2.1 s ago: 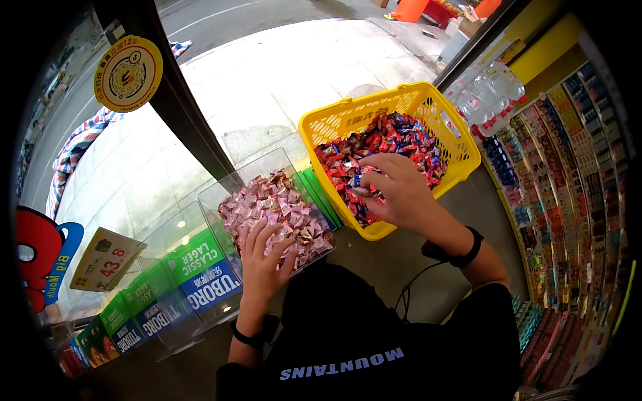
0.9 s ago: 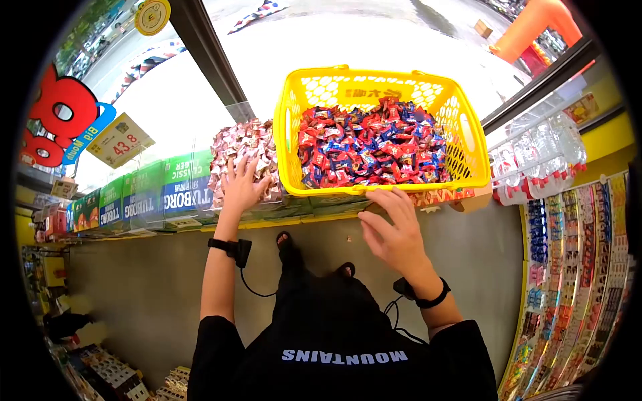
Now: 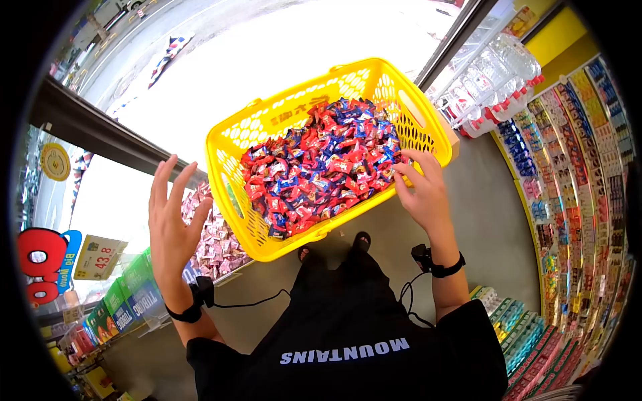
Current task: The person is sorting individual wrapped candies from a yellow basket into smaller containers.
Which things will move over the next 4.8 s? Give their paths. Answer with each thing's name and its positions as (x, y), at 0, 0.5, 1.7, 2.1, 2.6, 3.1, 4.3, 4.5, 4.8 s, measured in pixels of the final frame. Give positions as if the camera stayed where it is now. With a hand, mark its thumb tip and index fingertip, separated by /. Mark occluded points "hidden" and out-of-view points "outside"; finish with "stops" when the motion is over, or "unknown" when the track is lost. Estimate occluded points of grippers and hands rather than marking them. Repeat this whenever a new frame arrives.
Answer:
pink wrapped candy: hidden hidden (378, 241) (363, 274) (370, 304) (286, 309) hidden hidden hidden
left hand: (202, 201)/(192, 166) (398, 125)/(397, 111) (371, 243)/(372, 233) (354, 279)/(359, 268) (360, 308)/(366, 300) (284, 312)/(283, 302) (238, 263)/(237, 233) stops
right hand: (397, 176)/(398, 169) (435, 167)/(439, 159) (370, 244)/(373, 230) (367, 275)/(367, 266) (369, 306)/(375, 301) (294, 308)/(297, 300) (301, 258)/(296, 253) (317, 245)/(312, 235) (311, 197)/(305, 185)

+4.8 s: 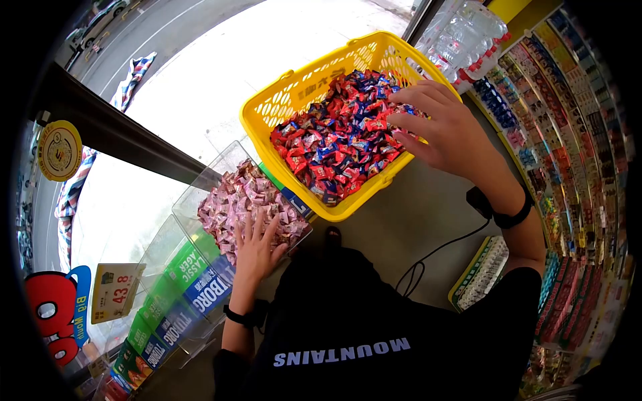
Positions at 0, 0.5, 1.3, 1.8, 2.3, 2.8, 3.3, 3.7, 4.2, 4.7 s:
pink wrapped candy: hidden hidden hidden hidden hidden (297, 208) (297, 227) (260, 223) hidden hidden
left hand: (285, 246)/(276, 216) (277, 230)/(262, 201) (281, 220)/(263, 189) unknown
right hand: (400, 133)/(397, 121) (333, 184)/(309, 185) (321, 161)/(293, 150) (315, 155)/(291, 150) (297, 147)/(303, 141) (309, 212)/(310, 199) (308, 234)/(307, 226) (318, 232)/(310, 225) (343, 224)/(330, 199) (378, 195)/(373, 163)

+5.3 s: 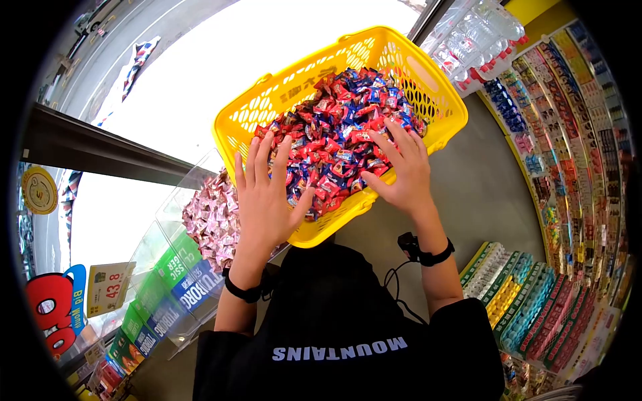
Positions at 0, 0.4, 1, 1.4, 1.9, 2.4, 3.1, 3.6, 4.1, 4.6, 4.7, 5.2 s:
left hand: (307, 186)/(286, 137) (306, 191)/(289, 139) (310, 140)/(313, 89) (413, 94)/(418, 77) (396, 114)/(386, 86) (360, 165)/(356, 134) (340, 156)/(342, 126) (368, 116)/(355, 108) (359, 116)/(345, 118) (350, 126)/(342, 109) (351, 123)/(343, 112) (348, 126)/(342, 121)
right hand: (363, 174)/(371, 132) (361, 169)/(365, 127) (398, 181)/(397, 151) (454, 120)/(457, 104) (441, 99)/(441, 80) (439, 98)/(439, 78) (438, 96)/(437, 81) (436, 97)/(435, 83) (438, 97)/(438, 85) stops

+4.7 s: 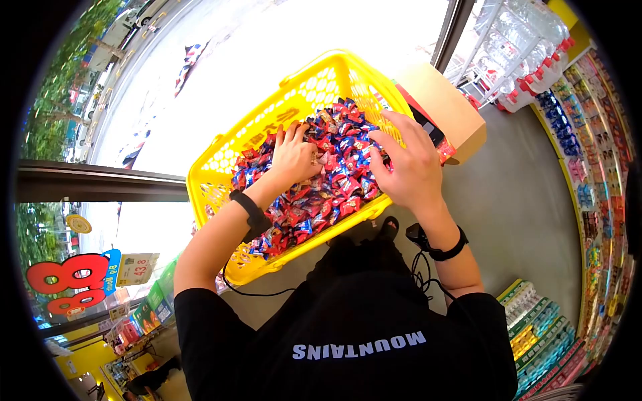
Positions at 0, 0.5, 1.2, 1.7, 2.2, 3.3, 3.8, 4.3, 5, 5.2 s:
tan and red wrapped candy: hidden hidden hidden (321, 154) (293, 157) (301, 181) hidden hidden hidden hidden
pink wrapped candy: hidden hidden hidden hidden (310, 156) (325, 181) (328, 184) (322, 194) (183, 250) hidden
left hand: (318, 165)/(313, 152) (312, 169)/(308, 163) (314, 190)/(313, 175) (330, 168)/(325, 152) (311, 167)/(300, 151) (322, 186)/(316, 171) (314, 205)/(311, 184) (313, 205)/(310, 191) (188, 256)/(182, 256) (205, 258)/(201, 259)
right hand: (377, 147)/(376, 135) (378, 148)/(377, 136) (378, 148)/(378, 136) (378, 149)/(377, 136) (371, 153)/(374, 141) (330, 191)/(335, 177) (338, 189)/(337, 180) (331, 198)/(331, 187) (260, 237)/(252, 228) (267, 223)/(260, 210)

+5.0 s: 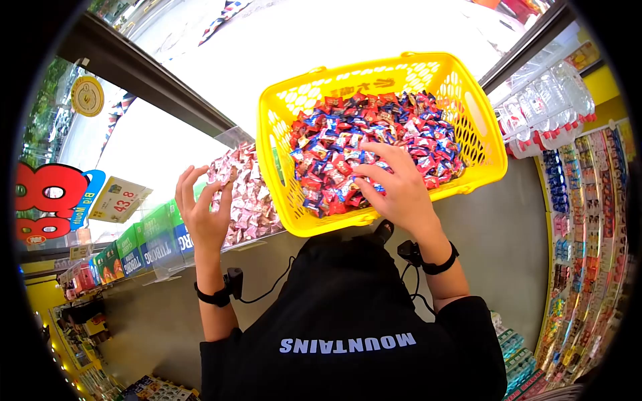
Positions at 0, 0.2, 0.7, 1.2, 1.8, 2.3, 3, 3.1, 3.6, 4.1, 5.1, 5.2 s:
pink wrapped candy: hidden hidden hidden hidden (397, 148) (283, 223) (241, 198) (246, 200) hidden hidden hidden hidden
left hand: (227, 188)/(221, 186) (232, 201)/(227, 201) (265, 206)/(254, 195) (265, 205)/(259, 191) (256, 190)/(251, 178) (285, 236)/(281, 205) (242, 201)/(234, 195) (246, 203)/(240, 198) (243, 197)/(233, 185) (260, 170)/(259, 143) (376, 121)/(376, 114) (378, 122)/(377, 114)
right hand: (361, 182)/(359, 168) (367, 170)/(369, 153) (381, 164)/(383, 152) (412, 156)/(416, 146) (405, 153)/(411, 149) (299, 227)/(299, 222) (313, 216)/(303, 206) (309, 218)/(303, 207) (307, 216)/(303, 205) (364, 201)/(363, 185) (463, 139)/(466, 131) (463, 139)/(467, 132)

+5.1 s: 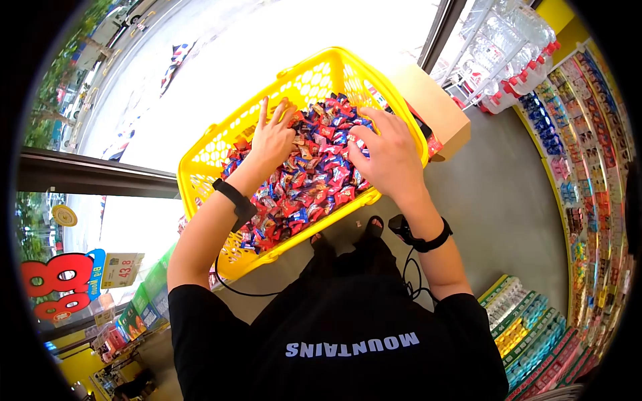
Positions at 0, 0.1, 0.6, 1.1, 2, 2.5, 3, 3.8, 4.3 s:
pink wrapped candy: hidden hidden (303, 176) (258, 226) (242, 233) hidden hidden hidden hidden
left hand: (289, 146)/(286, 140) (290, 147)/(287, 140) (296, 189)/(288, 179) (260, 231)/(253, 227) (239, 244)/(228, 239) (204, 253)/(196, 253) (178, 250)/(165, 239) (319, 141)/(327, 130) (330, 146)/(321, 138)
right hand: (353, 143)/(356, 132) (352, 143)/(357, 133) (322, 164)/(313, 151) (266, 227)/(260, 217) (260, 225)/(245, 218) (261, 218)/(249, 216) (263, 220)/(248, 216) (379, 220)/(378, 208) (373, 209)/(375, 200)

